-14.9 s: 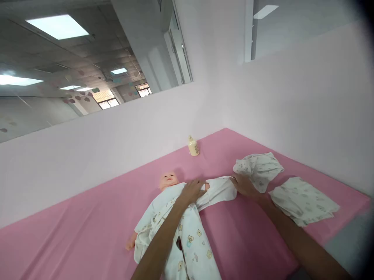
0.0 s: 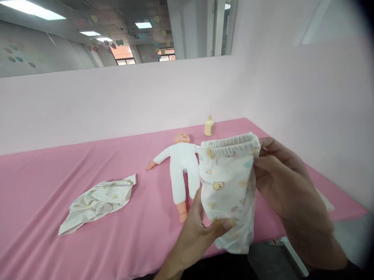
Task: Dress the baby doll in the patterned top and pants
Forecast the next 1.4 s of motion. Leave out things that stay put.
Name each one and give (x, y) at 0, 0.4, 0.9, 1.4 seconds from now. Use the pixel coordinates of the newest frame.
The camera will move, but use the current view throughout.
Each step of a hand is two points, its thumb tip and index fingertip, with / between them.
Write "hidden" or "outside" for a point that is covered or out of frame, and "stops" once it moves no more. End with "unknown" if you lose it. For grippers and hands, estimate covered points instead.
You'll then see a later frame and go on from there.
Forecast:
white bear-print baby pants: (229, 191) (238, 173) (238, 232) (231, 224)
right hand: (251, 158)/(251, 151) (257, 144)/(259, 138) (251, 182)/(248, 175) (240, 251)/(226, 214)

